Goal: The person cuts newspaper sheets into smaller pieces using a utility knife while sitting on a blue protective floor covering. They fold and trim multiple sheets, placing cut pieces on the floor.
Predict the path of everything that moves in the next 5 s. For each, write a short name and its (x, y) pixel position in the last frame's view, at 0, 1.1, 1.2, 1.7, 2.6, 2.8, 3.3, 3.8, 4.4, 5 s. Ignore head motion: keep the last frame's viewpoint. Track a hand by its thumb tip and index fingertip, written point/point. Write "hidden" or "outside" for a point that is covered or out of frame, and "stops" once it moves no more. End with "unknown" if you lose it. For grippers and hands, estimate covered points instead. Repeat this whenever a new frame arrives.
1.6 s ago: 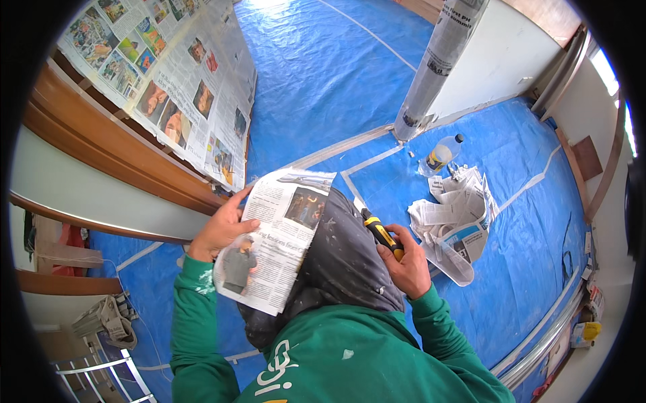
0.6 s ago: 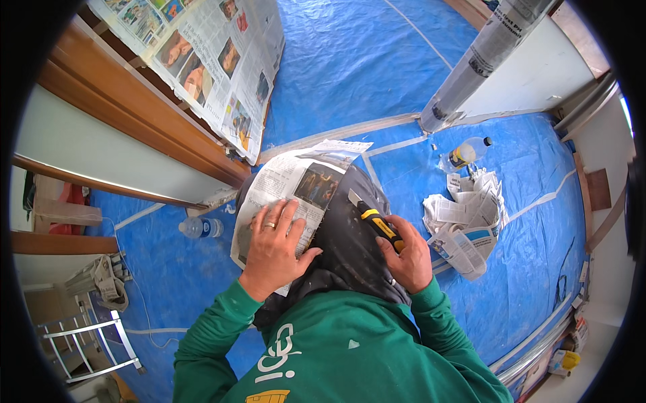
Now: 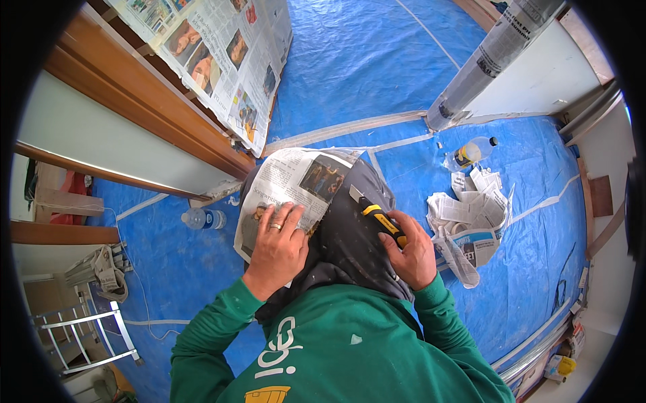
yellow and black utility knife: (380, 218) (366, 220) (365, 217) (367, 212) (371, 208) (368, 213) (368, 212) (367, 204) (372, 202) (373, 206)
left hand: (303, 239)/(296, 238) (318, 237)/(317, 223) (327, 207)/(328, 177) unknown
right hand: (384, 235)/(391, 213) (372, 238)/(377, 215) (370, 235)/(374, 213) (371, 229)/(377, 209) (374, 227)/(381, 205) (373, 232)/(379, 211) (372, 229)/(379, 208) (369, 223)/(377, 202) (377, 220)/(384, 198) (377, 225)/(385, 205)

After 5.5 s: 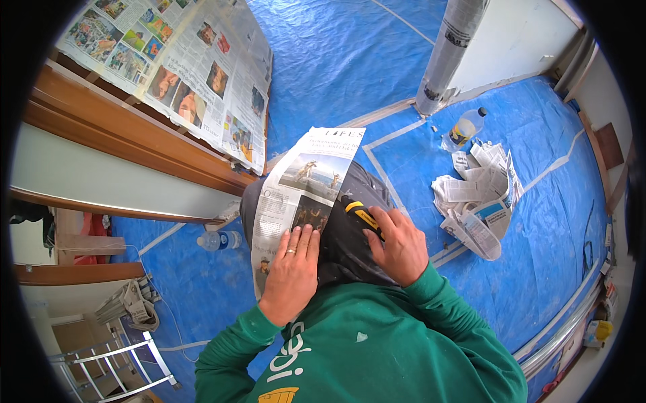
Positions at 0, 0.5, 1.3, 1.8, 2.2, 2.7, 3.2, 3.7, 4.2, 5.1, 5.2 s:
folded newspaper sheet: (299, 201) (298, 222) (295, 219) (294, 209) (290, 213) (289, 213) (288, 214) (283, 218) (279, 241) (267, 266) (272, 283)
yellow and black utility knife: (362, 215) (360, 217) (368, 210) (370, 212) (373, 212) (370, 211) (369, 200) (379, 184) (355, 147) (339, 157) (340, 166)
left hand: (311, 260)/(314, 231) (325, 192)/(327, 166) (333, 227)/(320, 195) (322, 241)/(313, 232) (322, 253)/(312, 247) (320, 253)/(314, 253) (319, 252)/(312, 247) (314, 256)/(303, 248) (251, 252)/(220, 237) (256, 277)/(239, 260) (258, 288)/(243, 269)
right hand: (368, 233)/(373, 211) (367, 237)/(371, 215) (373, 228)/(379, 207) (373, 228)/(379, 207) (377, 229)/(383, 208) (374, 227)/(380, 207) (373, 217)/(378, 197) (375, 196)/(379, 181) (349, 165)/(362, 148) (331, 165)/(331, 171) (334, 173)/(333, 178)

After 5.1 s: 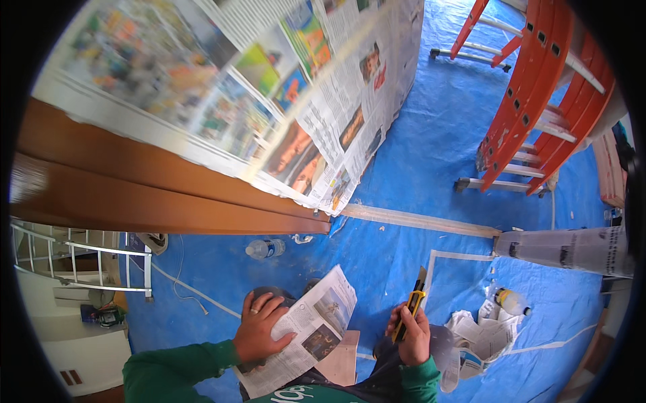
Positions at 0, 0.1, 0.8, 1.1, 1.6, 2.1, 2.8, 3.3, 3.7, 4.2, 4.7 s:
folded newspaper sheet: (305, 334) (301, 348) outside outside outside outside hidden hidden hidden hidden hidden
yellow and black utility knife: (413, 305) (408, 311) outside outside outside hidden hidden hidden hidden hidden hidden
left hand: (292, 338)/(284, 314) (289, 345)/(284, 322) (315, 398)/(319, 388) outside outside outside outside outside unknown
right hand: (404, 308)/(399, 309) (401, 315)/(397, 315) outside outside outside outside unknown

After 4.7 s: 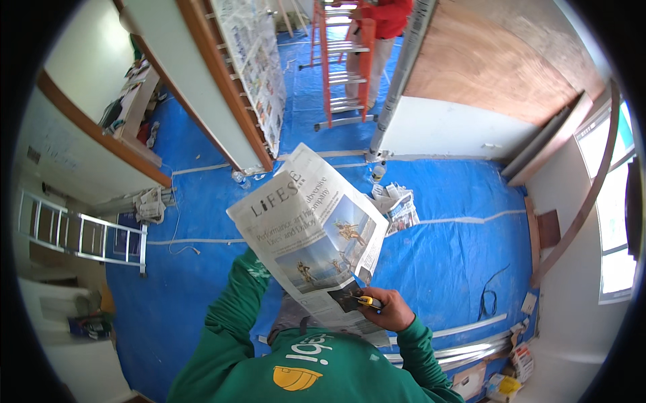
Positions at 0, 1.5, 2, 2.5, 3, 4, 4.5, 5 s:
folded newspaper sheet: (315, 237) (435, 219) (481, 183) (519, 109) (514, 73) (541, 85) (536, 88) (549, 85)
yellow and black utility knife: (367, 301) (483, 251) (523, 182) (539, 161) (536, 101) (537, 68) (534, 84) (535, 58)
right hand: (362, 311)/(355, 295) (467, 253)/(473, 248) (512, 186)/(518, 185) (531, 166)/(533, 163) (528, 107)/(529, 99) (547, 88)/(536, 75) (542, 101)/(532, 87) (542, 72)/(531, 63)

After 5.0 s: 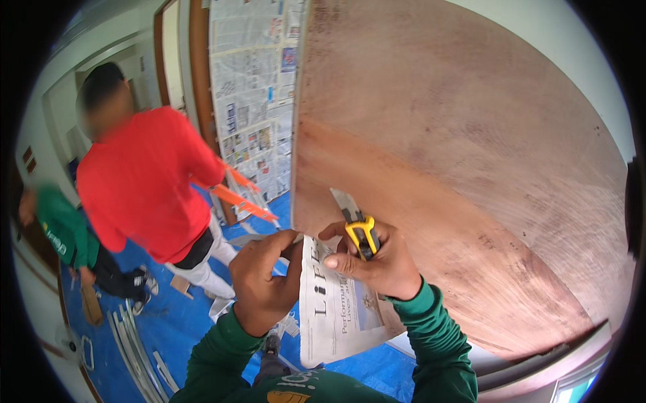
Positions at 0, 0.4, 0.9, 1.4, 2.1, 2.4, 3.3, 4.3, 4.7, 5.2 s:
folded newspaper sheet: (345, 307) (376, 196) (410, 162) (427, 159) (424, 169) (430, 152) (444, 152) (482, 195) (489, 200) (489, 197)
yellow and black utility knife: (359, 230) (509, 149) (434, 222) (476, 180) (467, 184) (479, 184) (467, 186) hidden hidden hidden
left hand: (305, 245)/(299, 233) (400, 135)/(396, 131) (436, 90)/(434, 91) (430, 85)/(418, 76) (376, 112)/(370, 105) (401, 91)/(407, 84) (414, 85)/(426, 78) (450, 180)/(451, 169) (457, 199)/(455, 189) (469, 192)/(464, 179)
right hand: (324, 263)/(327, 237) (473, 159)/(475, 163) (415, 217)/(386, 223) (460, 178)/(459, 178) (452, 182)/(458, 176) (470, 179)/(473, 167) (451, 187)/(459, 171) (463, 207)/(470, 192) (480, 211)/(479, 198) (488, 217)/(497, 199)

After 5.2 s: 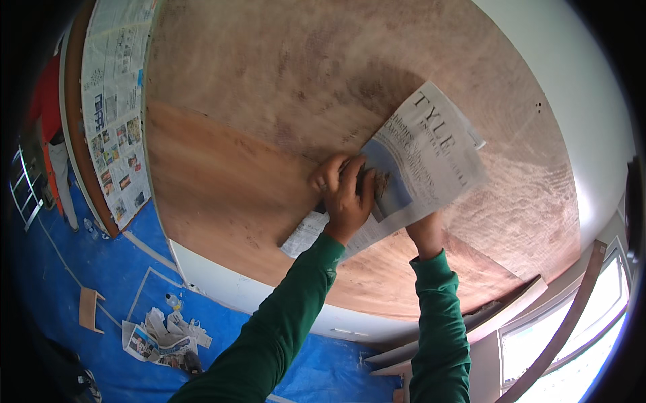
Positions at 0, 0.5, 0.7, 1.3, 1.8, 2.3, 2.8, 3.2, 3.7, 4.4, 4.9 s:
folded newspaper sheet: (394, 176) (390, 190) (386, 190) (389, 192) (389, 194) (391, 194) (388, 191) (393, 191) stops
left hand: (368, 172)/(360, 156) (355, 186)/(351, 164) (354, 182)/(337, 163) (353, 185)/(339, 175) (354, 188)/(330, 175) (356, 190)/(330, 175) (357, 190)/(337, 178) (361, 190)/(353, 175) (369, 195)/(375, 173) stops
right hand: (394, 199)/(404, 177) (394, 208)/(393, 189) (401, 212)/(398, 197) (404, 201)/(403, 182) (404, 204)/(405, 181) (405, 212)/(406, 189) unknown

